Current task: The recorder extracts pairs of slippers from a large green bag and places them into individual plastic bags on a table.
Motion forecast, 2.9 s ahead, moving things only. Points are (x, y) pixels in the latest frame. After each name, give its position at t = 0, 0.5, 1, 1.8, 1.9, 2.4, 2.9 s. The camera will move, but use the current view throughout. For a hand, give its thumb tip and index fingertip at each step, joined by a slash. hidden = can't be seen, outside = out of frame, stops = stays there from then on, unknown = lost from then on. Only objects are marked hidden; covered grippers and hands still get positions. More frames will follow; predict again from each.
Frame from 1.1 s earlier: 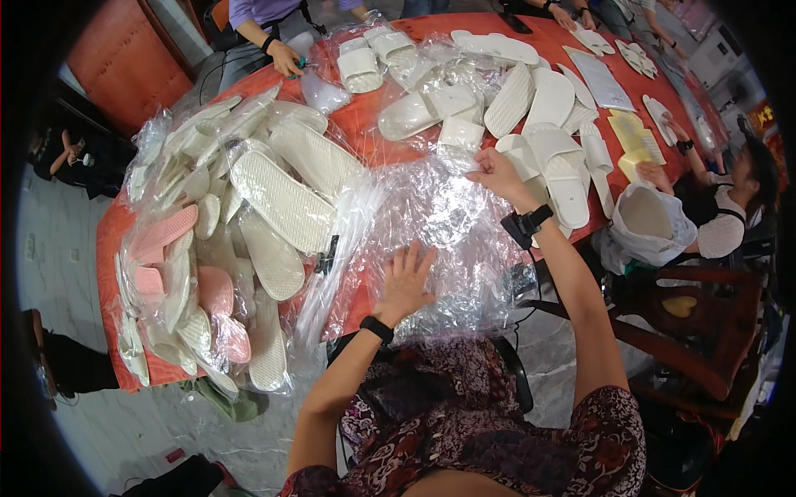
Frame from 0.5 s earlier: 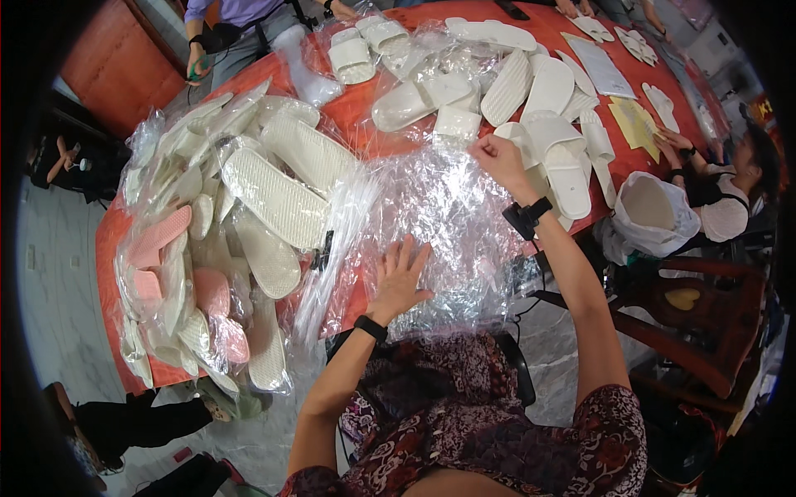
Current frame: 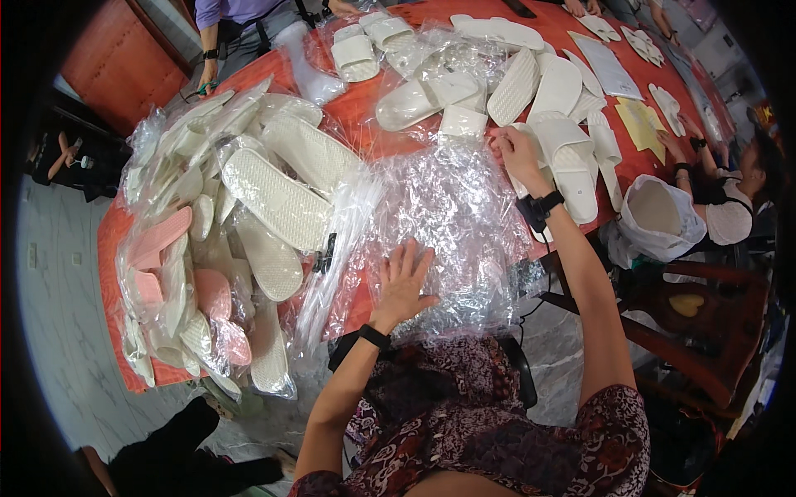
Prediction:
clear plastic bag: (450, 236) (451, 232) (451, 233) (446, 235) (450, 233) (447, 227) (448, 220)
left hand: (433, 301)/(429, 251) (437, 301)/(436, 245) (437, 304)/(438, 246) (437, 300)/(435, 244) (441, 300)/(440, 244) (456, 288)/(442, 233) (357, 287)/(315, 255)
right hand: (493, 139)/(492, 140) (467, 158)/(460, 150) (489, 141)/(487, 136) (499, 167)/(517, 152) (496, 158)/(513, 142) (469, 272)/(471, 231) (471, 254)/(474, 216)

